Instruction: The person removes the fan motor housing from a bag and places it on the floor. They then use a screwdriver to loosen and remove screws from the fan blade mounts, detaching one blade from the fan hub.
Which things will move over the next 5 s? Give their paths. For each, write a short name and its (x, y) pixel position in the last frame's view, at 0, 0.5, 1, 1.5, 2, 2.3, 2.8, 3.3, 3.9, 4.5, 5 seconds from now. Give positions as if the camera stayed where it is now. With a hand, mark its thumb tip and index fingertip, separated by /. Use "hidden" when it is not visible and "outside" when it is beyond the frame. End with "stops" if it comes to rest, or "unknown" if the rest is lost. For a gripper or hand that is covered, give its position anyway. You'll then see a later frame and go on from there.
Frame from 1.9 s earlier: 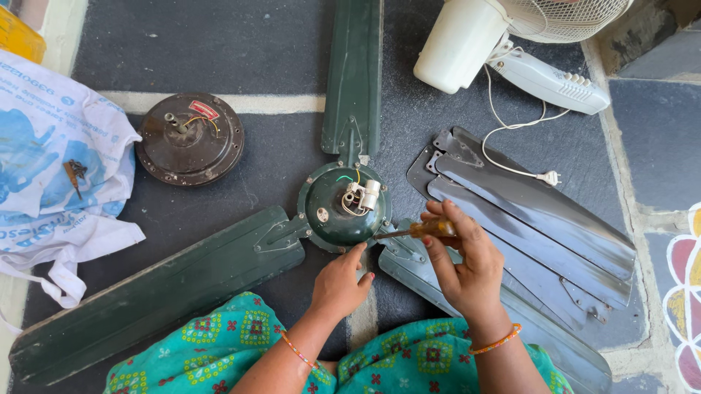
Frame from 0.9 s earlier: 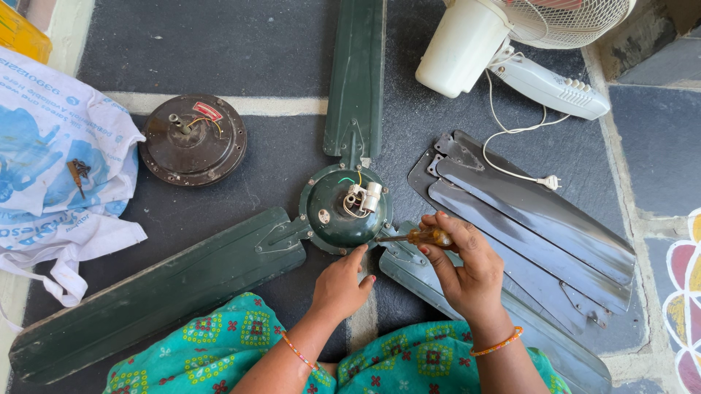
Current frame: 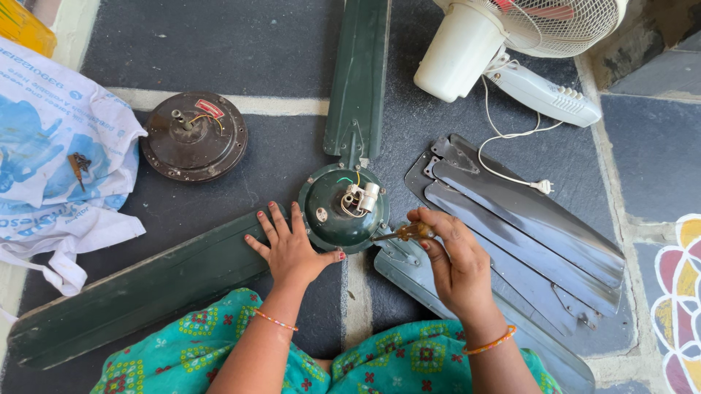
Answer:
amber-handled screwdriver: (405, 233) (411, 232) (416, 239) (408, 239) (417, 234) (423, 239) (449, 232) (435, 238) (392, 236) (397, 235) (385, 233)
green ceiling fan: (344, 209) (343, 210) (341, 208) (342, 208) (341, 210) (341, 208) (339, 208) (335, 209) (324, 215) (316, 217) (316, 214)
left hand: (343, 257)/(293, 203) (344, 259)/(294, 204) (347, 257)/(295, 204) (348, 258)/(304, 199) (347, 259)/(307, 199) (349, 257)/(304, 200) (351, 258)/(305, 200) (349, 259)/(303, 200) (348, 260)/(309, 198) stops
right hand: (424, 238)/(421, 211) (411, 236)/(437, 224) (417, 238)/(432, 217) (412, 247)/(416, 219) (416, 231)/(439, 216) (430, 231)/(456, 227) (473, 209)/(486, 219) (450, 219)/(465, 230) (400, 229)/(428, 229) (415, 242)/(429, 243) (416, 227)/(416, 224)

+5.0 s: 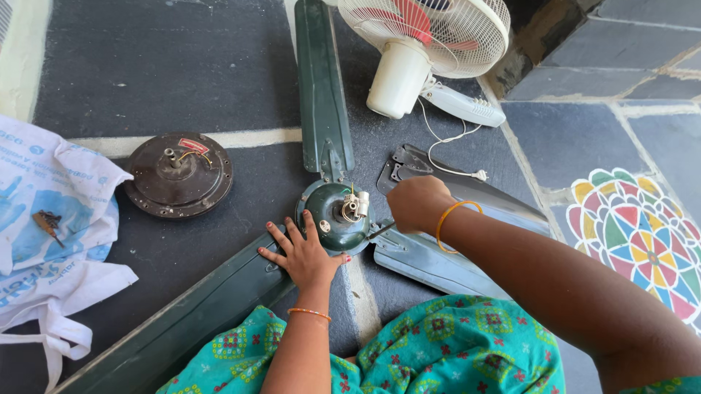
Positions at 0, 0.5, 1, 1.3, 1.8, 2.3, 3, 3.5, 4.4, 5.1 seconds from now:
amber-handled screwdriver: (388, 228) (386, 227) (414, 217) (412, 213) (417, 207) stops
right hand: (413, 217)/(411, 216) (399, 210)/(391, 196) (418, 207)/(448, 195) (420, 212)/(437, 195) (428, 208)/(433, 194) (442, 202)/(439, 192) (425, 207)/(438, 190) (425, 205)/(441, 187) (432, 196)/(440, 183) (428, 197)/(442, 187)

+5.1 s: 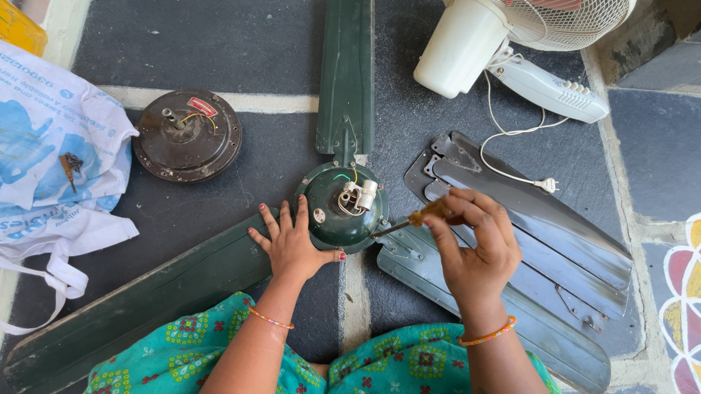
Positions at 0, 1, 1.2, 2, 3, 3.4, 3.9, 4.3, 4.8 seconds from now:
right hand: (430, 212)/(450, 203) (432, 220)/(447, 215) (438, 216)/(452, 205) (440, 213)/(451, 208) (439, 212)/(447, 199) (435, 213)/(449, 205) (443, 209)/(460, 203) (458, 203)/(465, 191) (450, 206)/(469, 197)

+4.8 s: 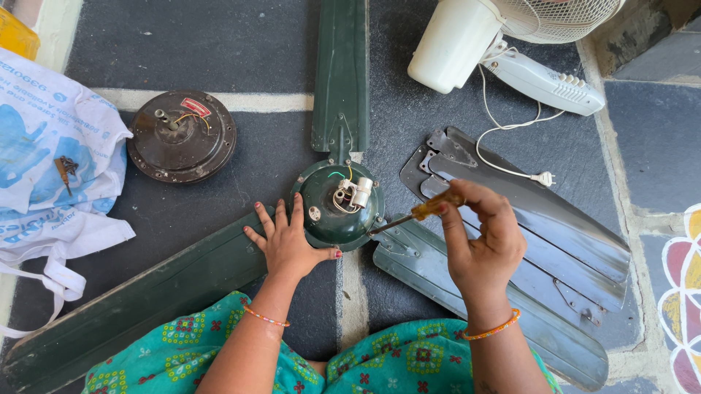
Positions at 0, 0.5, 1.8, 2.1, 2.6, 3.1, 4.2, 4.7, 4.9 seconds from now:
amber-handled screwdriver: (418, 212) (420, 216) (473, 286) (452, 282) (449, 273) (453, 276) hidden hidden hidden
small metal screw: (370, 233) (370, 233) (370, 233) hidden hidden hidden (489, 208) (493, 203) (494, 204)
right hand: (444, 203)/(462, 193) (439, 205)/(463, 189) (378, 235)/(384, 230) (365, 237)/(376, 234) (370, 234)/(378, 232) (374, 230)/(377, 228) (490, 211)/(491, 209) (496, 208)/(499, 203) (512, 208)/(510, 201)

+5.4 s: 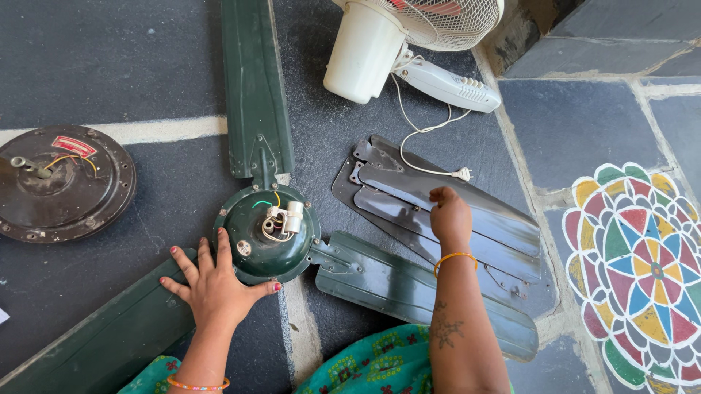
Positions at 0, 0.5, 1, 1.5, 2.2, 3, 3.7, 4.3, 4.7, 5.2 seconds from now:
amber-handled screwdriver: hidden (425, 227) (356, 232) (354, 232) (350, 231) (346, 221) (346, 223) (347, 235) stops
right hand: (438, 208)/(433, 195) (412, 179)/(415, 174) (409, 194)/(393, 213) (404, 199)/(389, 216) (362, 203)/(372, 202) (346, 212)/(367, 184) (345, 213)/(366, 191) (337, 225)/(364, 221) (350, 204)/(381, 212) (350, 203)/(378, 213)

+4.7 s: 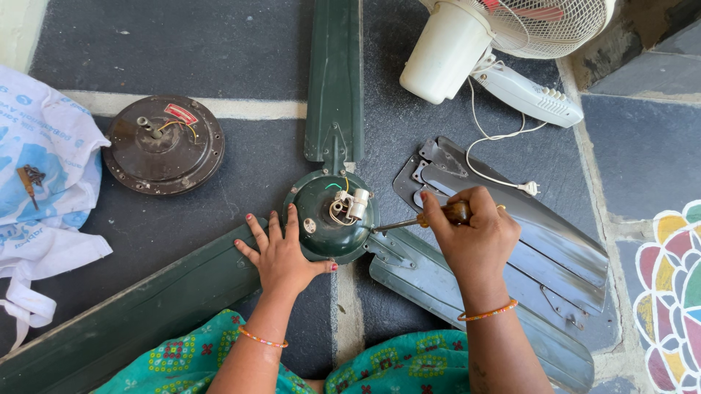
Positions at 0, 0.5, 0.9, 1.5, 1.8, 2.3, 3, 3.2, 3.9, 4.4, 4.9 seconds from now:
amber-handled screwdriver: (422, 220) (417, 222) (413, 225) (391, 217) (397, 223) (398, 229) (396, 225) (400, 227) (406, 219) (400, 223) (405, 220)
right hand: (423, 196)/(454, 208) (424, 195)/(450, 208) (414, 211)/(443, 220) (392, 209)/(428, 208) (399, 214)/(438, 229) (402, 228)/(431, 228) (399, 233)/(408, 217) (399, 213)/(424, 192) (410, 208)/(430, 188) (399, 220)/(413, 191) (400, 221)/(423, 180)

